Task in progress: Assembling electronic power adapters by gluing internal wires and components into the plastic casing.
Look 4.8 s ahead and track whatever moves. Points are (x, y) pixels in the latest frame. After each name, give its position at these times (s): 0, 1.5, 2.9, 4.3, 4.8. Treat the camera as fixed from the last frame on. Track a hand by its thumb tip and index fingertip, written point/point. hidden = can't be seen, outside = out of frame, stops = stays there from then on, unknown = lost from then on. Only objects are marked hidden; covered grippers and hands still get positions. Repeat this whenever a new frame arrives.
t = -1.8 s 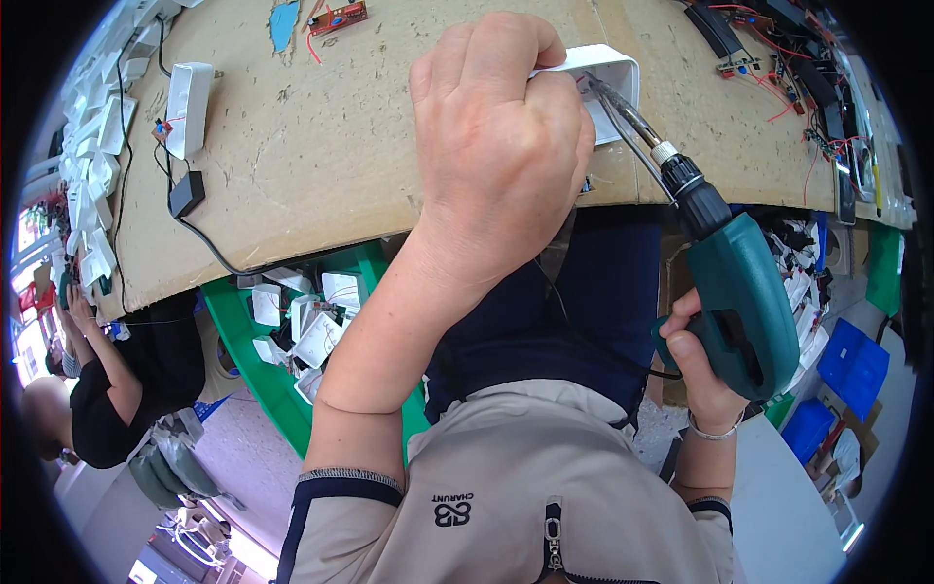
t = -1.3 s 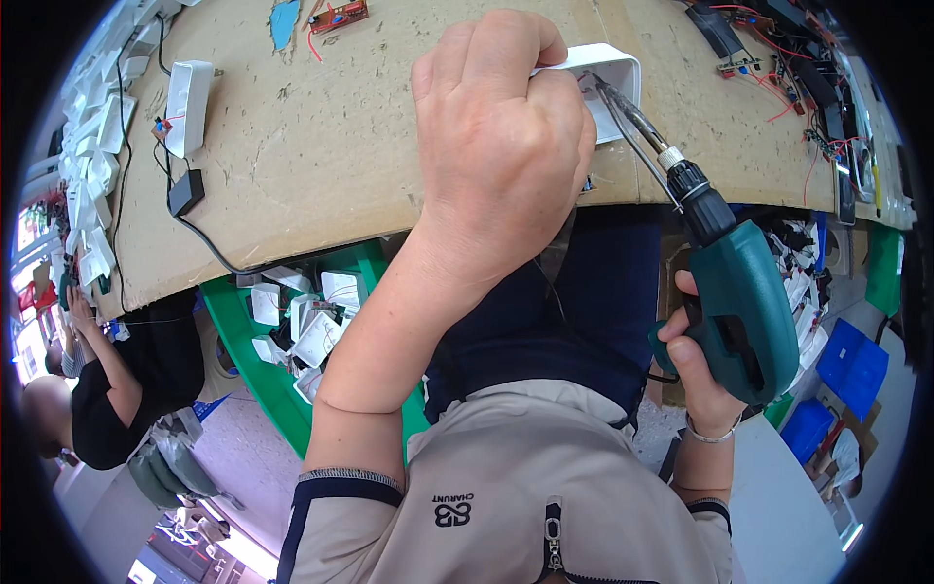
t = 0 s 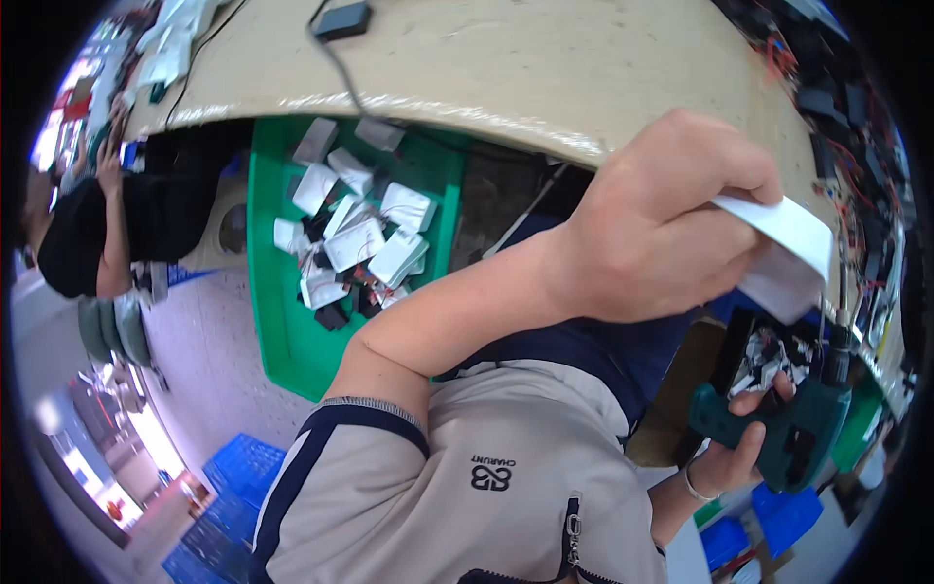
green soldering gun: (806, 423) (815, 364) (849, 361) (832, 249) (832, 250)
white plastic adapter casing: hidden outside (758, 138) stops
circuit board with red wires and black block: outside outside outside (775, 214) (779, 206)
left hand: (731, 233)/(730, 222) outside outside (752, 209)/(771, 203) (751, 192)/(775, 192)
right hand: (757, 424)/(790, 379) (774, 362)/(802, 329) (821, 378)/(836, 306) (825, 264)/(814, 208) unknown

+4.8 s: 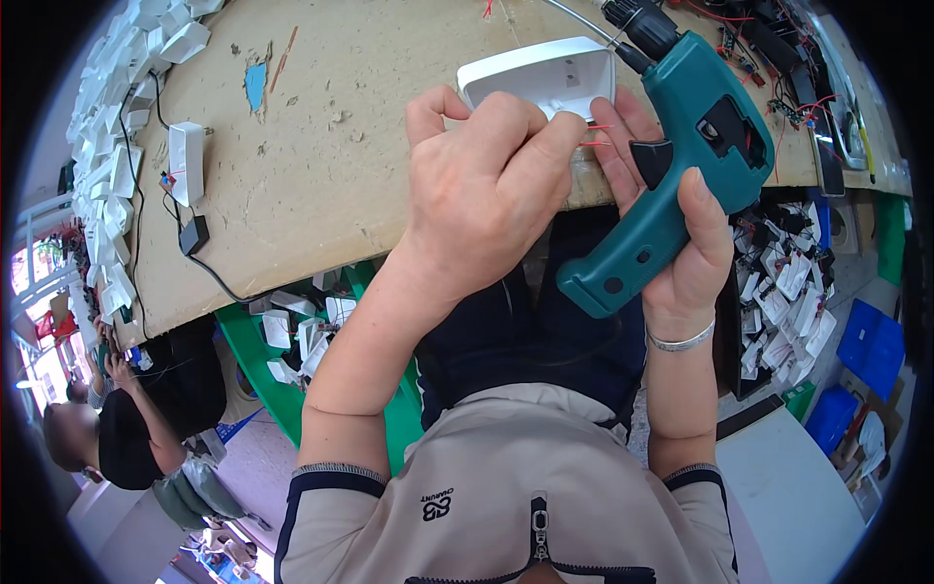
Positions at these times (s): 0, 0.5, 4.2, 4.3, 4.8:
green soldering gun: (709, 127) (710, 129) (723, 119) (717, 115) (726, 157)
white plastic adapter casing: (537, 79) (546, 85) (565, 82) (564, 81) (584, 102)
circuit board with red wires and black block: (591, 137) (541, 208) (557, 206) (557, 205) hidden
left hand: (549, 148)/(566, 131) (543, 110)/(547, 103) (570, 57)/(562, 70) (572, 56)/(564, 70) (557, 119)/(552, 120)

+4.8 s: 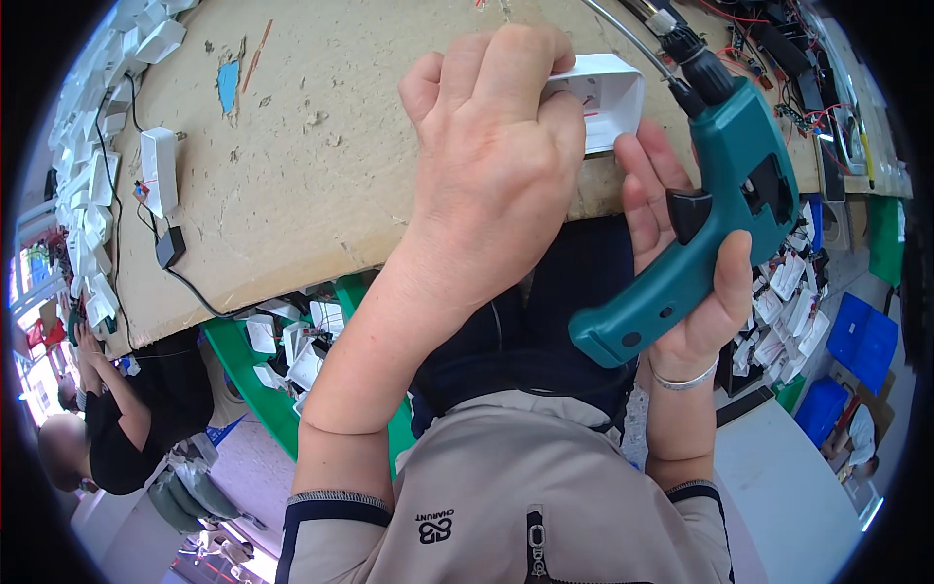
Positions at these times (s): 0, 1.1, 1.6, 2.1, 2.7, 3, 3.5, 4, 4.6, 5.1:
green soldering gun: (741, 172) (792, 213) (786, 349) (759, 329) (743, 314) (742, 313) (739, 314) (738, 314) (735, 321) (737, 335)
left hand: (559, 122)/(553, 123) (567, 152)/(583, 136) (562, 101)/(568, 93) (555, 97)/(565, 89) (559, 98)/(565, 90) (558, 107)/(564, 98) (555, 96)/(564, 91) (555, 97)/(564, 92) (558, 99)/(565, 97) (545, 98)/(554, 91)
right hand: (756, 233)/(698, 129) (791, 283)/(721, 164) (734, 407)/(756, 292) (693, 383)/(720, 287) (669, 362)/(701, 283) (667, 357)/(697, 286) (662, 355)/(691, 304) (660, 358)/(685, 303) (656, 361)/(689, 291) (658, 383)/(696, 293)

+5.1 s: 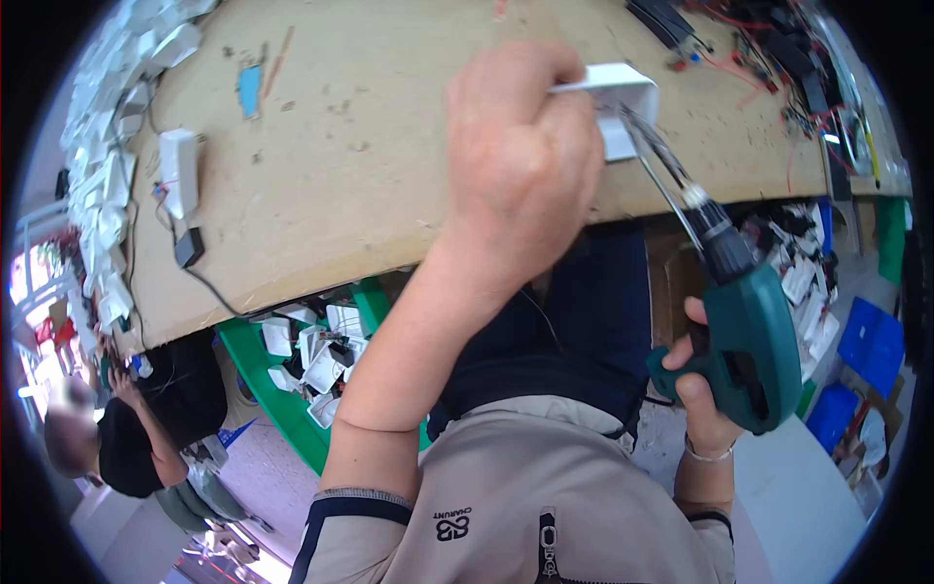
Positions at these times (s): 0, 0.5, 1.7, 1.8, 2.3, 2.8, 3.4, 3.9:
green soldering gun: (750, 343) (794, 349) (801, 296) (806, 279) (816, 293) (820, 351) (819, 350) (817, 310)
white plastic adapter casing: (604, 111) (629, 157) hidden hidden hidden hidden hidden hidden
white plastic adapter casing: (177, 47) (177, 47) (177, 47) (200, 40) (400, 37) (571, 125) stops
circuit board with red wires and black block: hidden outside outside outside outside outside outside (112, 154)
left hand: (575, 114)/(584, 108) (608, 165)/(601, 156) (166, 54)/(171, 31) (185, 42)/(192, 19) (378, 29)/outside outside outside unknown
right hand: (675, 388)/(712, 303) (709, 363)/(739, 322) (751, 337)/(768, 250) (753, 324)/(762, 241) (768, 338)/(780, 252) (772, 390)/(787, 308) (769, 387)/(791, 301) (771, 371)/(783, 257)

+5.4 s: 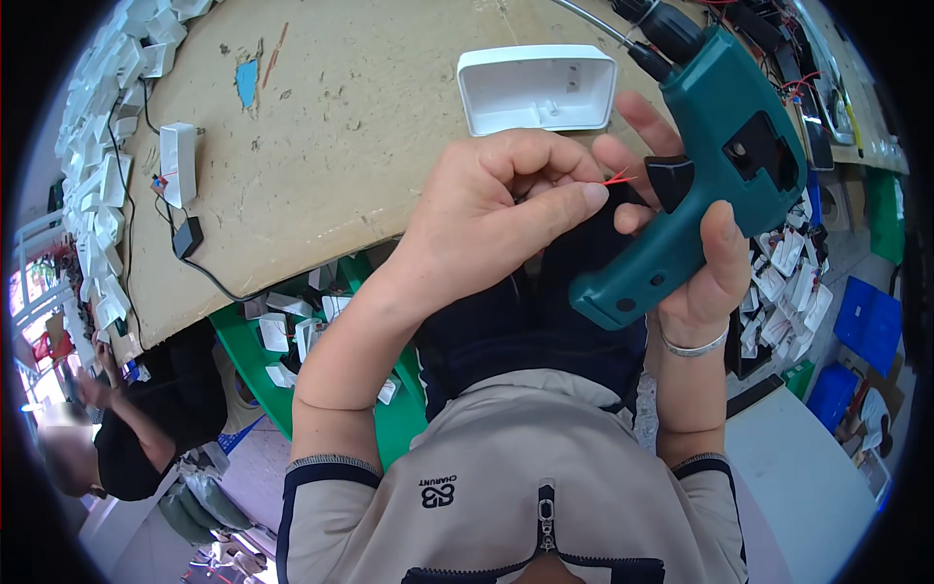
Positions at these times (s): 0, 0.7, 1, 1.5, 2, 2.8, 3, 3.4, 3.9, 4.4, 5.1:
green soldering gun: (734, 139) (733, 147) (794, 273) (742, 347) (723, 316) (716, 287) stops
white plastic adapter casing: (537, 91) (537, 91) (537, 91) (568, 86) (566, 88) (570, 87) (570, 87) (571, 88) (571, 88) (571, 89) (581, 88)
circuit board with red wires and black block: (598, 182) (562, 207) (566, 131) (572, 85) (572, 78) (575, 76) (575, 77) (575, 76) (575, 75) (576, 74) (585, 73)
left hand: (587, 193)/(592, 185) (579, 206)/(588, 201) (535, 140)/(546, 131) (553, 86)/(553, 78) (579, 73)/(565, 71) (578, 75)/(569, 74) (579, 75)/(571, 74) (573, 85)/(563, 82) unknown
right hand: (729, 202)/(676, 92) (722, 222)/(667, 116) (757, 335)/(743, 219) (681, 387)/(704, 303) (656, 356)/(687, 279) (642, 333)/(674, 271) (644, 334)/(675, 273) (648, 339)/(676, 276) (653, 339)/(683, 268) (652, 336)/(685, 267) (651, 336)/(679, 271)

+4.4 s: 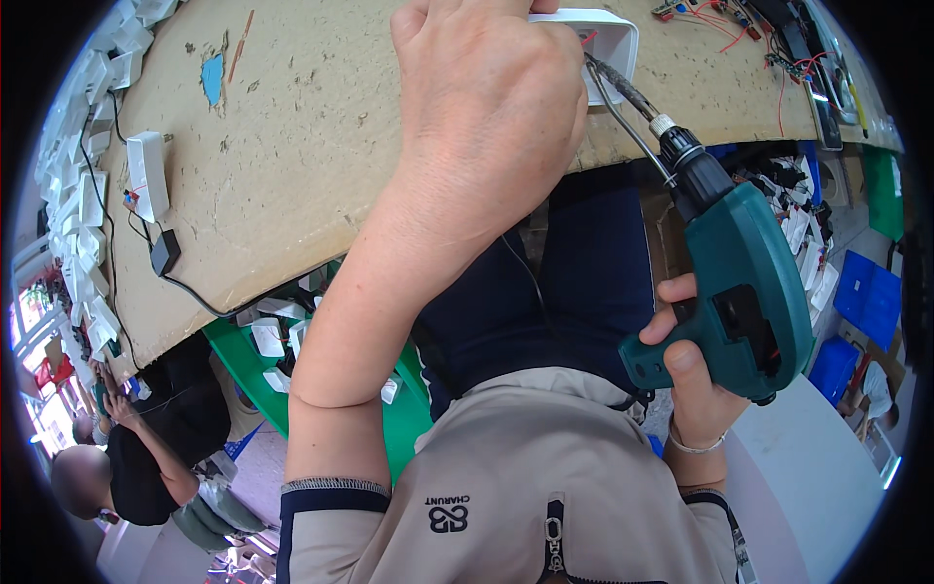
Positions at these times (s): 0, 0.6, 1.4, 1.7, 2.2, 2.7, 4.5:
green soldering gun: (747, 285) (748, 281) (758, 311) (791, 342) (796, 189) (765, 128) (757, 271)
white plastic adapter casing: (581, 58) (589, 59) (586, 58) (583, 58) (571, 61) (544, 47) (577, 57)
circuit board with red wires and black block: (587, 41) (595, 41) (592, 41) (593, 49) (611, 117) (573, 67) (574, 155)
left hand: (587, 43)/(577, 40) (570, 53)/(561, 52) (565, 60)/(553, 62) (577, 51)/(563, 56) (575, 119)/(597, 97) (586, 139)/(609, 119) (566, 58)/(567, 47)
right hand: (676, 340)/(705, 258) (674, 340)/(698, 263) (692, 369)/(717, 271) (723, 395)/(746, 288) (812, 283)/(739, 129) (786, 202)/(692, 96) (689, 327)/(718, 237)

